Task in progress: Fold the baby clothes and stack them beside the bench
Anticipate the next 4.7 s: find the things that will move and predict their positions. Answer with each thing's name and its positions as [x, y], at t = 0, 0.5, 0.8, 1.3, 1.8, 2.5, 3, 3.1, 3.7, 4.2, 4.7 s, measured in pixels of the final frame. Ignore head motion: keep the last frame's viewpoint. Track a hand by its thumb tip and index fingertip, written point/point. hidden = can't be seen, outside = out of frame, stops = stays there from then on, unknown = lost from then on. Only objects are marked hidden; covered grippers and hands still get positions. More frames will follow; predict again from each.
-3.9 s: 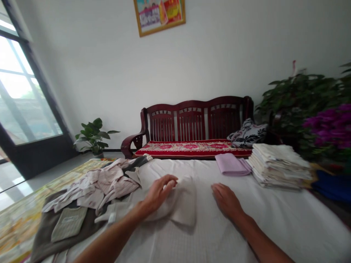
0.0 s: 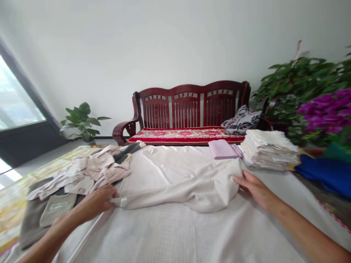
pale pink patterned baby garment: [85, 175] [85, 175] [85, 175] [85, 175] [85, 175] [85, 175] [85, 175] [85, 175] [78, 159] [72, 173] [78, 174]
left hand: [113, 205]/[115, 202] [123, 179]/[121, 178] unknown
right hand: [232, 177]/[230, 171] [238, 182]/[235, 181] [241, 189]/[238, 186] [214, 179]/[211, 169] [211, 172]/[210, 165] [214, 175]/[215, 166] [215, 175]/[215, 167] [215, 175]/[215, 166] [215, 174]/[216, 165] [216, 172]/[216, 164] [202, 217]/[192, 199]

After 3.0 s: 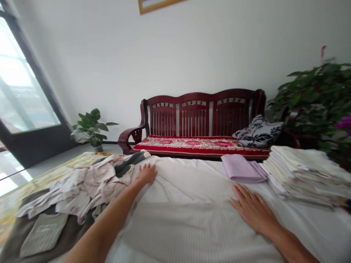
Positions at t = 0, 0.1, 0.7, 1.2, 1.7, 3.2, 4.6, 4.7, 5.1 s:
pale pink patterned baby garment: [82, 188] [82, 188] [75, 172] [64, 191] [70, 192] [68, 183] stops
left hand: [155, 170]/[154, 165] [147, 179]/[147, 171] [75, 165]/[82, 160] [111, 179]/[118, 166] [157, 235]/[165, 212] [75, 178]/[74, 175] [188, 242]/[194, 216] [188, 249]/[194, 220] [150, 245]/[160, 218]
right hand: [232, 201]/[231, 188] [232, 201]/[231, 188] [232, 200]/[232, 187] [233, 198]/[233, 186] outside/[205, 236] outside [208, 262]/[193, 235] [216, 255]/[206, 224] outside/[253, 232]

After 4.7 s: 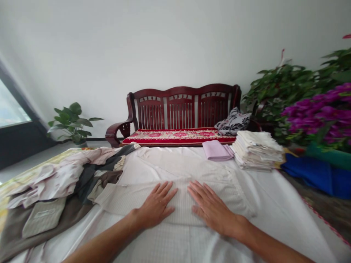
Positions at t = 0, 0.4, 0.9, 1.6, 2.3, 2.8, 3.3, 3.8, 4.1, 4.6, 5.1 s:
cream ribbed baby pants: [184, 184] [184, 184] [184, 188] [184, 168] [188, 168] [188, 168] [184, 158] [182, 172] stops
left hand: [174, 209]/[179, 190] [144, 213]/[151, 193] [115, 211]/[128, 199] [124, 151]/[123, 152] [144, 148]/[142, 149] [147, 152]/[146, 149] [132, 141]/[129, 141] [122, 173]/[128, 169] [127, 166]/[127, 164] [127, 162]/[128, 158] [126, 163]/[128, 160]
right hand: [193, 208]/[187, 191] [227, 212]/[220, 192] [246, 221]/[229, 203] [236, 166]/[233, 168] [229, 165]/[229, 170] [228, 167]/[231, 170] [232, 160]/[230, 159] [244, 187]/[232, 181] [236, 185]/[226, 181] [227, 183]/[221, 183] [234, 183]/[226, 184]

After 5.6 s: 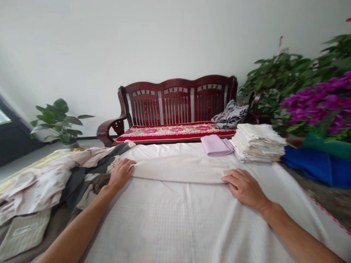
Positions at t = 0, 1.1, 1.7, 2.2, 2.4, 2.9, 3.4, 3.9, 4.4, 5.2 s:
left hand: [133, 167]/[135, 165] [165, 170]/[163, 161] [127, 166]/[123, 162] [126, 166]/[124, 159] [123, 166]/[121, 158] [147, 170]/[148, 161] [150, 161]/[150, 162] [186, 150]/[179, 153] [189, 151]/[183, 156] [184, 155]/[181, 156]
right hand: [233, 181]/[224, 182] [202, 174]/[199, 164] [202, 174]/[199, 164] [202, 173]/[200, 163] [202, 173]/[200, 164] [204, 173]/[203, 163] [217, 165]/[214, 165] [220, 166]/[216, 160] stops

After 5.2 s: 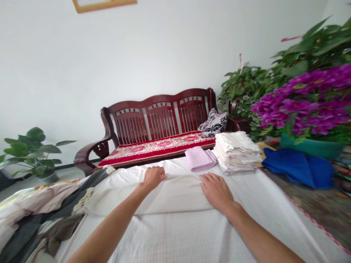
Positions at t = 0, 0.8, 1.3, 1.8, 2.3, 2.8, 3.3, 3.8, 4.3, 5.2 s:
cream ribbed baby pants: [167, 194] [168, 194] [168, 194] [166, 194] [164, 194] [164, 194] [164, 194] [158, 199] [162, 198] [161, 200]
right hand: [204, 183]/[200, 177] [204, 183]/[199, 178] [204, 183]/[200, 178] [203, 183]/[200, 175] [202, 184]/[201, 174] [203, 182]/[203, 173] [207, 190]/[203, 178] [229, 187]/[220, 178] [226, 184]/[219, 174] [211, 186]/[212, 181]

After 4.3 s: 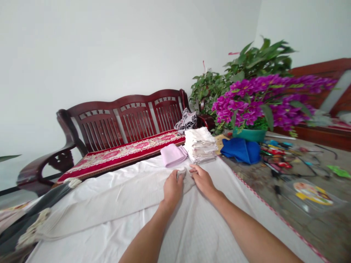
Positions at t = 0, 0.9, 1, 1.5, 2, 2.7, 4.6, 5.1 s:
cream ribbed baby pants: [132, 197] [129, 198] [129, 198] [129, 200] [129, 200] [132, 199] [143, 192] [134, 195]
left hand: [181, 175]/[182, 174] [174, 177]/[177, 173] [173, 177]/[176, 173] [178, 184]/[179, 170] [173, 178]/[174, 171] [184, 182]/[187, 183] [54, 223]/[46, 226] [102, 203]/[103, 200]
right hand: [194, 173]/[189, 165] [181, 177]/[181, 173] [180, 178]/[181, 171] [184, 179]/[184, 166] [186, 169]/[184, 167] [186, 172]/[184, 166] [166, 187]/[165, 177] [150, 188]/[146, 175]

